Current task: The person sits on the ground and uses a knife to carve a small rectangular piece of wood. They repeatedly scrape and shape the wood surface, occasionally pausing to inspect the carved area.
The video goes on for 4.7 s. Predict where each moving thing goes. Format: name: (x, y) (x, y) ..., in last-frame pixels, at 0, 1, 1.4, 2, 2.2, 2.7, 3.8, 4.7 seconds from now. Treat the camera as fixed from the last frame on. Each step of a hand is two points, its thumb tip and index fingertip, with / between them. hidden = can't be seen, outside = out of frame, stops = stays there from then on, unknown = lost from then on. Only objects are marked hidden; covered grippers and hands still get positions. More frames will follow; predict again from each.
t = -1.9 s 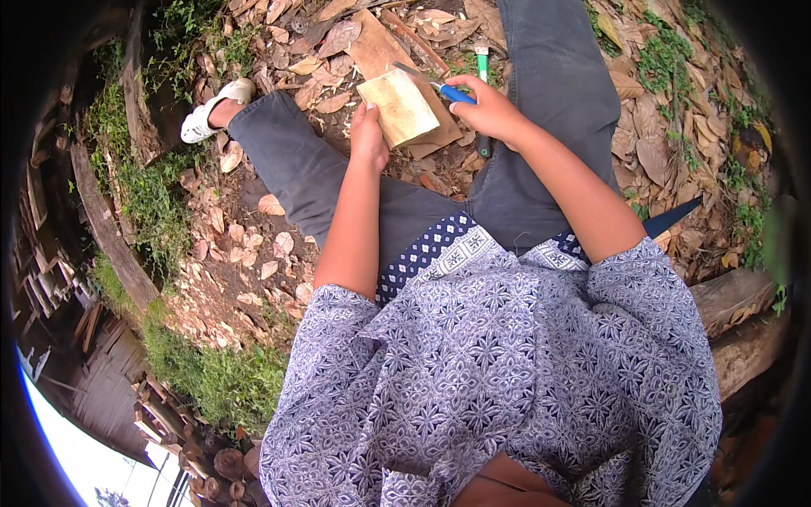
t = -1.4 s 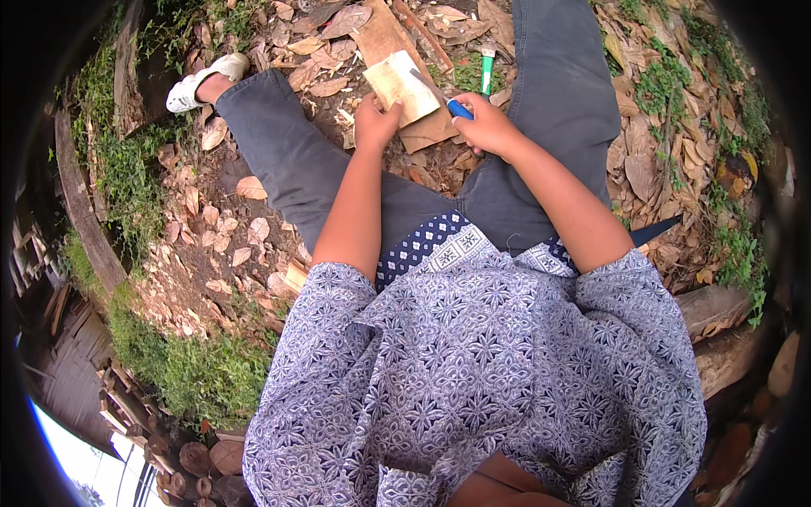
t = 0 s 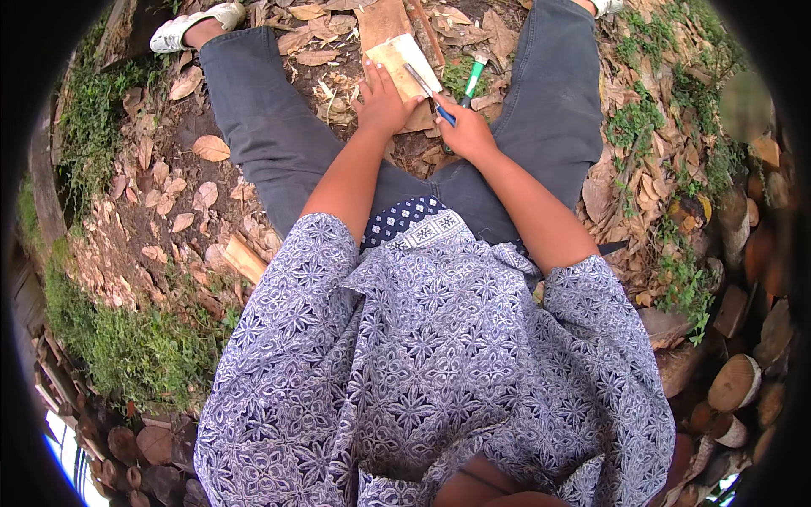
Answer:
blue-handled chisel: (432, 98) (583, 77) (571, 95) (532, 38) (518, 20) outside hidden (478, 66)
right hand: (441, 120)/(434, 95) (572, 151)/(577, 73) (588, 145)/(559, 88) unknown

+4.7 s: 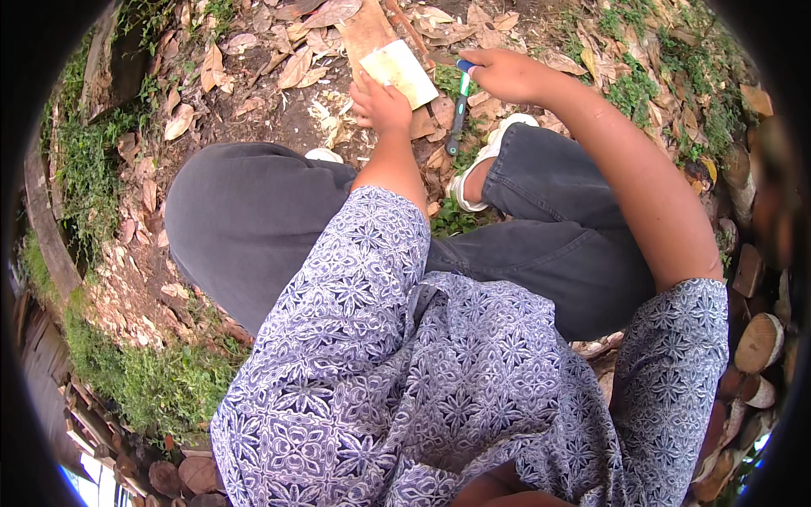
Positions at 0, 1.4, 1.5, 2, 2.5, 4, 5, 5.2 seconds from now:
blue-handled chisel: (459, 65) (423, 107) (421, 108) (441, 99) (441, 99) (441, 90) (439, 96) (436, 96)
right hand: (471, 70)/(458, 53) (429, 126)/(426, 108) (427, 127)/(424, 110) (446, 112)/(444, 94) (448, 117)/(445, 98) (446, 103)/(445, 85) (445, 110)/(441, 92) (443, 112)/(439, 95)

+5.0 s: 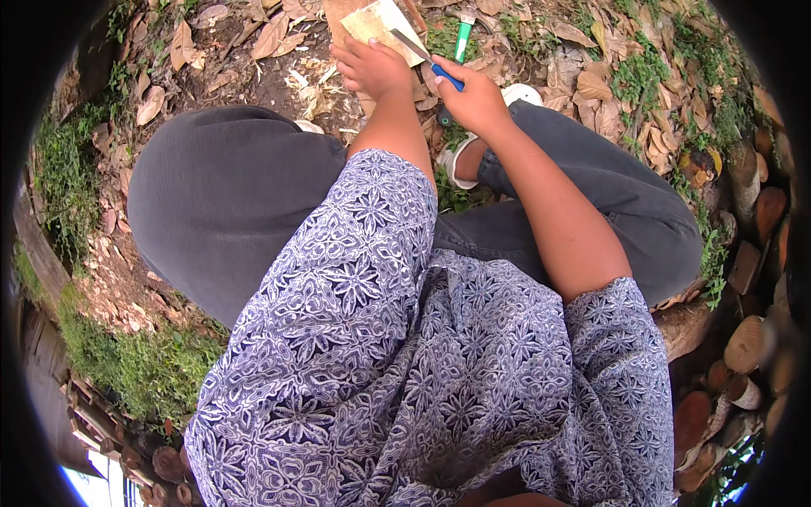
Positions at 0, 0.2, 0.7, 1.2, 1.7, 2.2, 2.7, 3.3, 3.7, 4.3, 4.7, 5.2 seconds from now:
blue-handled chisel: (431, 62) (428, 63) (424, 61) (421, 58) (415, 19) (429, 49) (417, 41) (427, 52) (419, 46) (425, 53) (417, 45) (410, 42)
right hand: (437, 78)/(433, 58) (435, 81)/(431, 61) (432, 79)/(429, 61) (423, 75)/(423, 53) (415, 32)/(419, 15) (436, 62)/(433, 43) (421, 57)/(420, 38) (433, 69)/(431, 49) (423, 63)/(422, 43) (430, 72)/(427, 51) (421, 66)/(420, 44) (414, 63)/(412, 40)

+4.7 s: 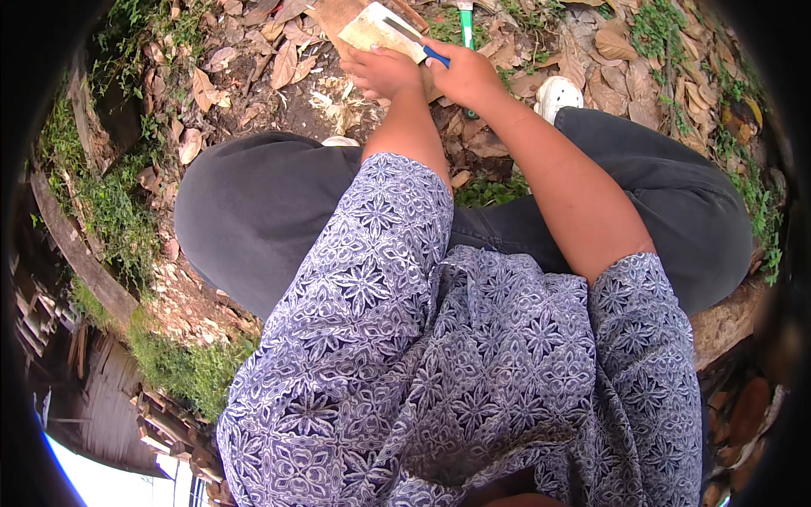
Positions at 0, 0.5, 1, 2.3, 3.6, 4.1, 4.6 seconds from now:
blue-handled chisel: (421, 44) (413, 43) (413, 33) (415, 33) (428, 39) (396, 20) (441, 41)
right hand: (431, 63)/(424, 42) (423, 62)/(416, 40) (421, 51)/(414, 30) (422, 49)/(416, 29) (433, 51)/(427, 34) (401, 32)/(399, 16) (443, 54)/(444, 33)

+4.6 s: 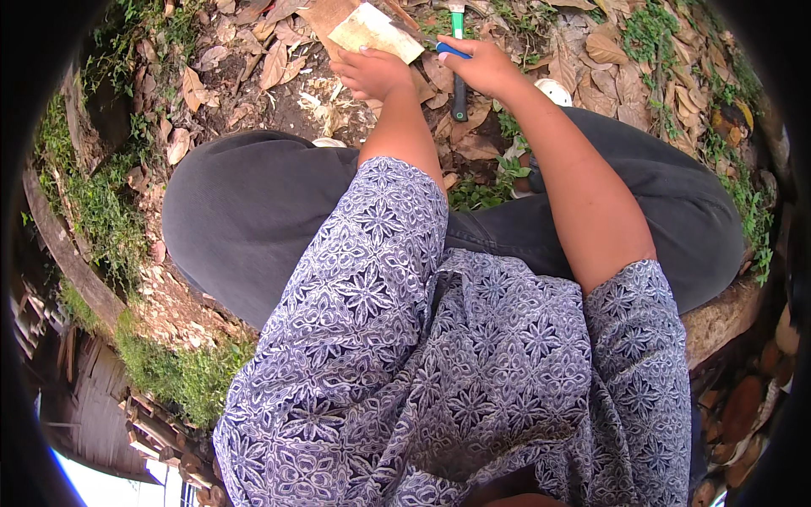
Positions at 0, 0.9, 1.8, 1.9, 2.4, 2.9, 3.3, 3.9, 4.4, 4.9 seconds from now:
small pale rectangular wood block: (375, 34) (371, 37) (393, 56) (398, 51) (405, 60) (385, 62) (356, 79) (370, 67) (386, 60) (390, 59)
blue-handled chisel: (433, 44) (424, 24) (433, 23) (437, 20) (400, 18) (407, 18) (402, 39) (398, 33) (418, 35) (421, 26)
thin brown wooden plank: (332, 16) (332, 16) (332, 16) (332, 16) (332, 16) (332, 16) (332, 16) (332, 16) (364, 9) (358, 9)
left hand: (365, 52)/(339, 55) (366, 49)/(333, 52) (380, 80)/(350, 44) (382, 79)/(345, 60) (391, 86)/(379, 63) (387, 100)/(382, 91) (363, 77)/(343, 80) (375, 69)/(335, 66) (385, 64)/(366, 55) (393, 60)/(374, 55)
right hand: (435, 57)/(436, 37) (430, 34)/(435, 24) (433, 32)/(438, 44) (438, 32)/(443, 44) (408, 27)/(414, 35) (412, 29)/(417, 36) (404, 46)/(413, 51) (401, 38)/(404, 47) (419, 41)/(417, 51) (425, 31)/(423, 43)

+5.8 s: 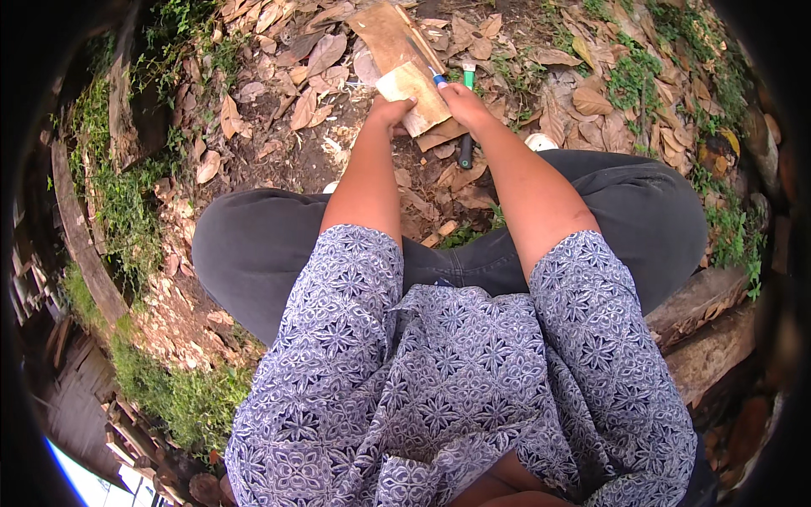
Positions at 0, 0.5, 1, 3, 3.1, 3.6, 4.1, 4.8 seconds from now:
small pale rectangular wood block: (414, 98) (423, 83) (422, 82) stops
blue-handled chisel: (437, 77) (455, 87) (437, 104) (413, 106) (422, 103) (424, 69) (424, 102) (421, 99)
thin brown wooden plank: (393, 49) (371, 56) stops
left hand: (419, 100)/(408, 98) (412, 88)/(389, 85) (434, 107)/(392, 84) (440, 102)/(399, 89) (448, 104)/(402, 85) stops
right hand: (441, 84)/(442, 92) (457, 96)/(460, 104) (449, 120)/(444, 102) (426, 125)/(419, 111) (429, 123)/(422, 109) (429, 79)/(422, 61) (434, 117)/(428, 102) (429, 118)/(425, 104)

